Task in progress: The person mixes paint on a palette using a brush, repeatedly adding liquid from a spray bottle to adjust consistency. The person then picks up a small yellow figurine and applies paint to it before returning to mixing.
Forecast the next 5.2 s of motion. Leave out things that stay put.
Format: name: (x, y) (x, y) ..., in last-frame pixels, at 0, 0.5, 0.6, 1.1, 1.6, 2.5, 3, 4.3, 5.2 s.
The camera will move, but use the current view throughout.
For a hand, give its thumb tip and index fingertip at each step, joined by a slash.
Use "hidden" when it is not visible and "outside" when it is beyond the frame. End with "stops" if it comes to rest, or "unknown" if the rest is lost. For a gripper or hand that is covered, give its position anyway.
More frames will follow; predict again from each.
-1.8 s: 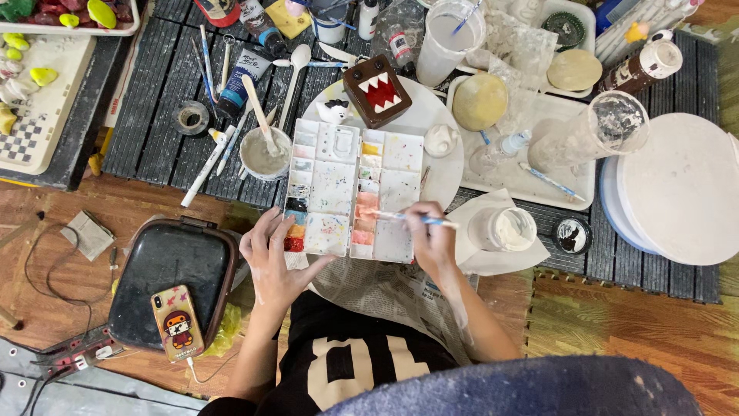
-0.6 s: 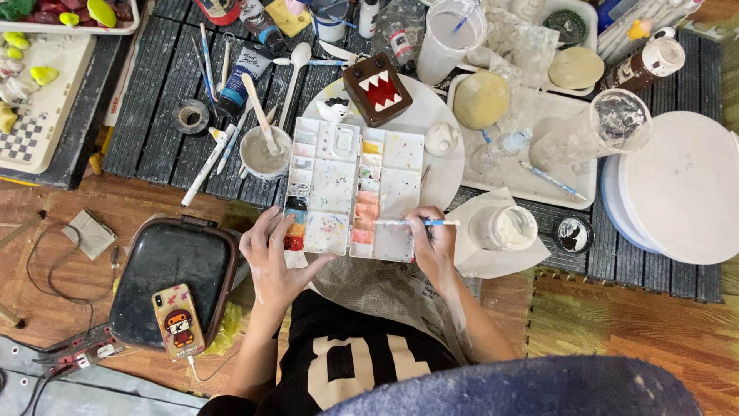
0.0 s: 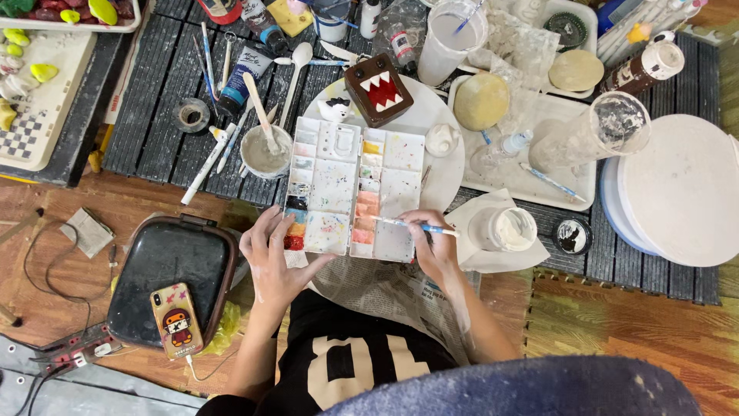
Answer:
blue and white paintbrush: (412, 225) (417, 225) (410, 229) (418, 223) (412, 224) (413, 217) (415, 219) (416, 223) (411, 207)
right hand: (414, 221)/(411, 217) (409, 222)/(410, 220) (407, 222)/(409, 221) (407, 219)/(407, 216) (408, 220)/(409, 219) (406, 216)/(404, 211) (403, 218)/(403, 214) (414, 222)/(413, 219) (411, 206)/(405, 205)

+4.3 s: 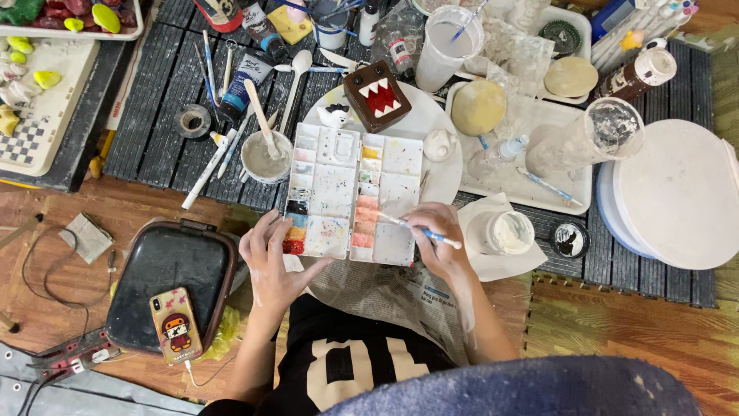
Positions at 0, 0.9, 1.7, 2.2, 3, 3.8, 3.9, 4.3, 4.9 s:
blue and white paintbrush: (416, 228) (410, 211) (416, 215) (409, 213) (405, 233) (412, 229) (413, 227) (409, 215) (401, 239)
right hand: (414, 226)/(412, 223) (410, 211)/(404, 209) (417, 215)/(413, 211) (404, 211)/(401, 205) (401, 233)/(401, 227) (409, 227)/(408, 223) (409, 223)/(407, 221) (405, 211)/(400, 213) (395, 235)/(396, 231)

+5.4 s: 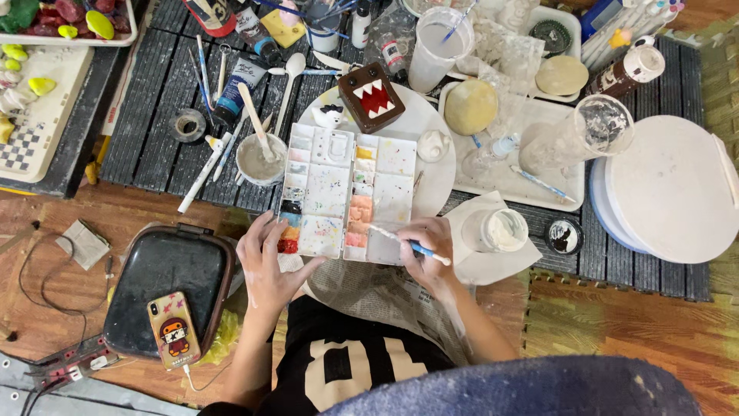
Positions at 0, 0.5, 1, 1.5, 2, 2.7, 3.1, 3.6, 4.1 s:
blue and white paintbrush: (406, 243) (411, 220) (416, 216) (403, 224) (403, 225) (401, 222) (409, 220) (412, 219) (405, 221)
right hand: (404, 238)/(407, 238) (408, 218)/(408, 218) (414, 213)/(412, 212) (398, 221)/(398, 219) (394, 221)/(396, 219) (388, 220)/(390, 215) (401, 216)/(401, 215) (411, 216)/(409, 214) (403, 217)/(400, 216)

